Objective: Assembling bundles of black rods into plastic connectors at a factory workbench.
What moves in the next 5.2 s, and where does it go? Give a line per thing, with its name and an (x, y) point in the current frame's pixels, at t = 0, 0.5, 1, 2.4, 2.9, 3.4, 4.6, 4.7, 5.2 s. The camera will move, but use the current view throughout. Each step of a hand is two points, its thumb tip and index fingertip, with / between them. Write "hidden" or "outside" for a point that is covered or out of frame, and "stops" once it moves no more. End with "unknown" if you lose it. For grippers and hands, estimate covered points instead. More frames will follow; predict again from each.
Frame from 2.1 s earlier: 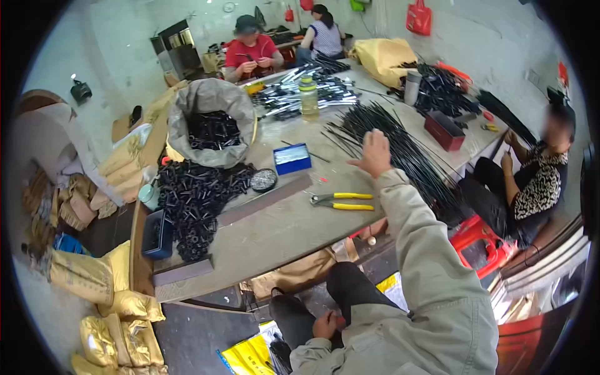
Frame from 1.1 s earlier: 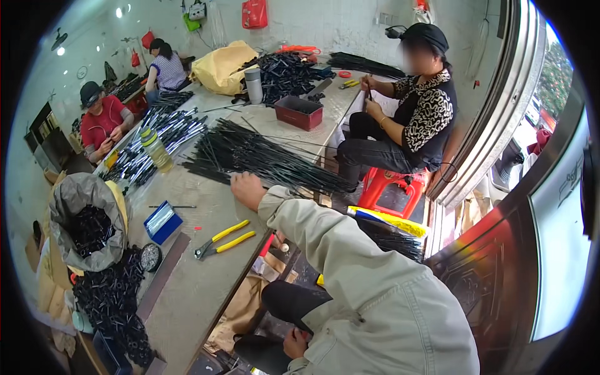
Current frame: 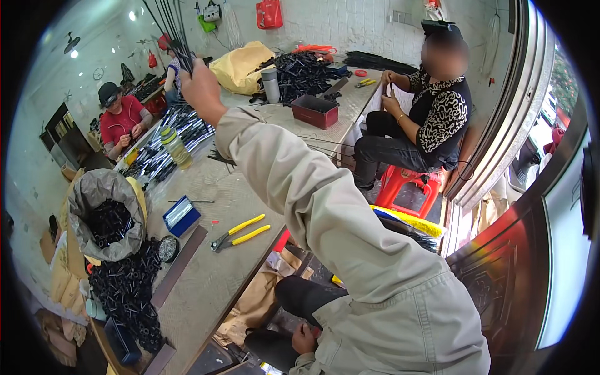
bundle of black rods: (192, 73) (199, 118) (156, 238) (189, 259) (203, 269) (187, 285) (181, 315) (183, 318) (171, 314)
left hand: (306, 324)/(304, 323) (297, 317)/(301, 315) (143, 223)/(157, 217) (177, 251)/(192, 248) (169, 252)/(185, 235) (172, 273)/(164, 252) (162, 304)/(153, 297) (164, 304)/(157, 296) (200, 306)/(197, 295)
right hand: (181, 72)/(193, 71) (195, 123)/(201, 120) (177, 248)/(165, 235) (206, 216)/(207, 227) (207, 238)/(208, 247) (201, 288)/(206, 287) (213, 312)/(210, 318) (217, 320)/(213, 327) (223, 321)/(217, 328)

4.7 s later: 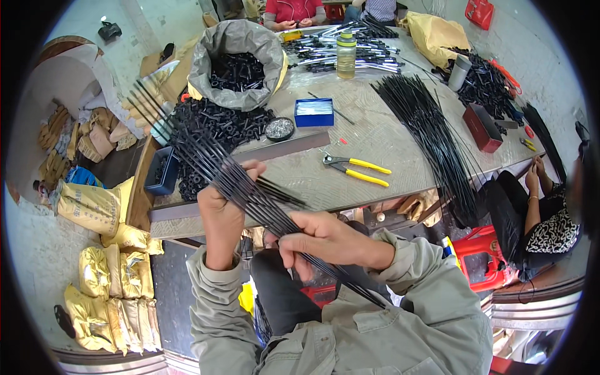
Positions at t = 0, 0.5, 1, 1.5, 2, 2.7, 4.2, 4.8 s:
bundle of black rods: (258, 202) (241, 186) (272, 220) (274, 202) (278, 202) (276, 199) (276, 204) (276, 204)
left hand: (251, 176)/(249, 164) (269, 198)/(275, 187) (263, 232)/(258, 183) (289, 229)/(286, 192) (279, 228)/(287, 199) (275, 218)/(284, 191) (288, 227)/(280, 188) (289, 225)/(282, 187)
right hand: (291, 229)/(278, 230) (293, 234)/(279, 234) (287, 254)/(283, 252) (317, 235)/(309, 227) (323, 100)/(325, 103) (320, 102)/(319, 101) (288, 136)/(284, 138) (289, 136)/(288, 135)

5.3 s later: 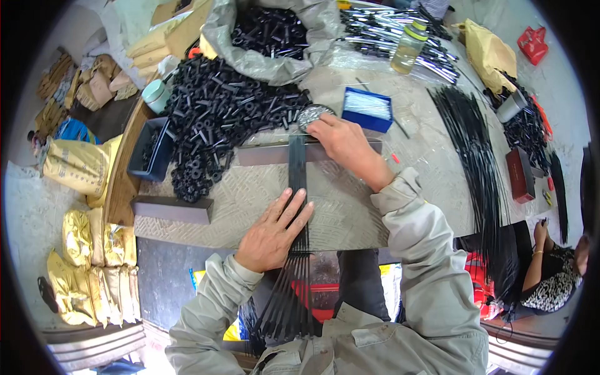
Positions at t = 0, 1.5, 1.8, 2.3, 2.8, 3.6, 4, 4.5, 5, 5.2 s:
thin silver wire: (300, 135) (308, 146) (307, 144) (304, 145) (304, 144) (301, 144) (296, 143) stops
left hand: (311, 251)/(312, 206) (316, 270)/(306, 216) (316, 271)/(306, 215) unknown
right hand: (325, 129)/(322, 126) (336, 142)/(326, 140) (341, 142)/(329, 139) (336, 143)/(326, 140) (335, 139)/(327, 138) (329, 140)/(322, 138) (323, 139)/(318, 138) (338, 117)/(338, 114) (372, 97)/(372, 96) (370, 96)/(367, 91)

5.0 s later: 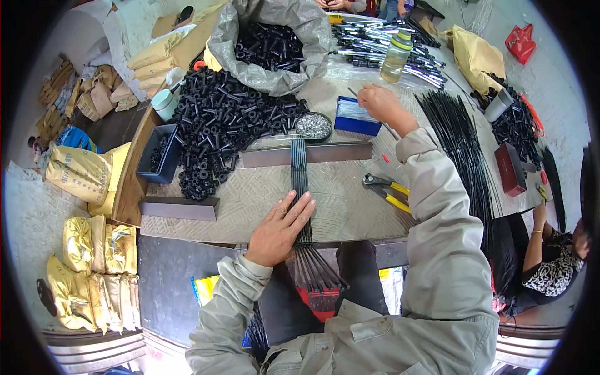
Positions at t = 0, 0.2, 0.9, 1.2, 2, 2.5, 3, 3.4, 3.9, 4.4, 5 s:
bundle of black rods: (303, 216) (302, 213) (310, 259) (308, 253) (308, 247) (310, 247) (308, 253) (306, 264) (312, 253) (361, 306) (309, 262)
thin silver wire: hidden (357, 100) (335, 252) (337, 249) (325, 230) (334, 245) (330, 254) (289, 264) hidden hidden hidden
left hand: (299, 235)/(313, 203) (297, 228)/(313, 201) (322, 256)/(335, 228) (317, 248)/(328, 226) (319, 238)/(328, 216) (334, 263)/(335, 230) (333, 269)/(334, 234) (329, 263)/(330, 229) (312, 245)/(323, 214) (311, 280)/(292, 267) (324, 311)/(322, 294)
right hand: (365, 101)/(365, 100) (363, 99)/(360, 95) (364, 250)/(358, 247) (365, 248)/(357, 247) (369, 231)/(347, 229) (368, 242)/(357, 245) (363, 251)/(352, 250) (325, 265)/(320, 250) (356, 329)/(349, 326) (484, 363)/(488, 353) (323, 321)/(315, 312)

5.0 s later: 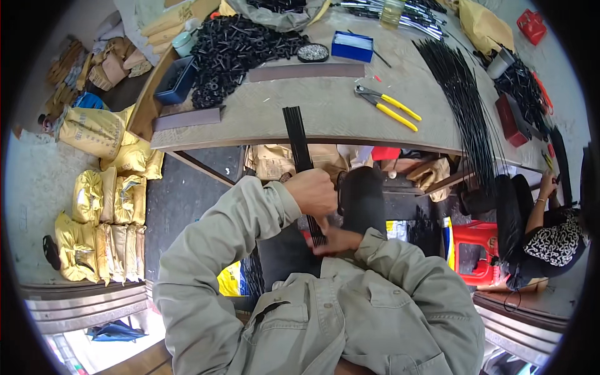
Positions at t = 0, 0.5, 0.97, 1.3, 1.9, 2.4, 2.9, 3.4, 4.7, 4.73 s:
bundle of black rods: (306, 178) (304, 189) (304, 195) (307, 203) (320, 213) (313, 213) (313, 219) (303, 209) (305, 219) (308, 219)
thin silver wire: hidden (311, 182) (304, 175) (298, 170) (305, 177) (306, 176) (308, 175) (301, 174) hidden hidden
thin silver wire: hidden (312, 178) (303, 168) (297, 160) (306, 164) (305, 165) (305, 165) (299, 169) hidden hidden
left hand: (316, 224)/(314, 203) (298, 185)/(307, 182) (296, 169)/(323, 180) (305, 170)/(316, 170) (319, 172)/(328, 169) (305, 166)/(310, 167) (314, 171)/(322, 174) (307, 172)/(316, 171) stops
right hand: (318, 251)/(311, 242) (313, 230)/(306, 225) (317, 148)/(293, 143) (321, 161)/(324, 155) (329, 165)/(329, 156) (314, 171)/(309, 161) (344, 94)/(337, 85) (299, 11)/(293, 9) (292, 93)/(292, 88) (299, 108)/(298, 103)

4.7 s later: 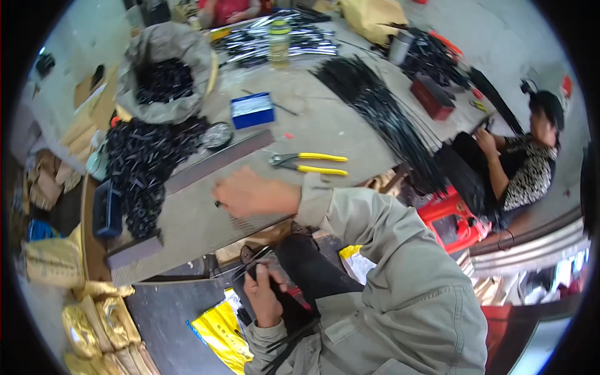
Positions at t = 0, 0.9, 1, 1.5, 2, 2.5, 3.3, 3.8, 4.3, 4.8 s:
bundle of black rods: (286, 305) (309, 298) (304, 301) (307, 303) (315, 312) (314, 310) (313, 311) (314, 313) (309, 310) (304, 311)
thin silver wire: hidden (287, 249) (281, 255) (290, 261) (299, 275) (301, 273) (301, 269) (302, 273) (294, 270) (279, 269)
thin silver wire: hidden (286, 245) (278, 251) (288, 257) (298, 272) (298, 269) (299, 265) (300, 270) (292, 267) (276, 266)
short black plastic connector: (218, 203) (294, 215) (282, 228) (275, 243) (274, 267) (273, 264) (279, 273) (279, 276) (278, 276) (260, 274)
long black plastic connector: hidden (313, 192) (300, 202) (285, 214) (276, 240) (271, 242) (275, 249) (275, 253) (276, 245) (314, 258)
left hand: (262, 264)/(272, 262) (271, 259)/(289, 252) (266, 261)/(281, 251) (282, 272)/(281, 264) (293, 286)/(280, 273) (293, 284)/(279, 268) (291, 281)/(281, 277) (290, 284)/(282, 280) (287, 285)/(277, 277) (273, 284)/(261, 276)
right hand: (229, 203)/(226, 197) (297, 212)/(286, 204) (283, 224)/(271, 217) (276, 240)/(267, 233) (270, 267)/(267, 256) (262, 268)/(263, 254) (269, 275)/(273, 258) (272, 278)/(274, 260) (269, 277)/(273, 262) (300, 253)/(289, 250)

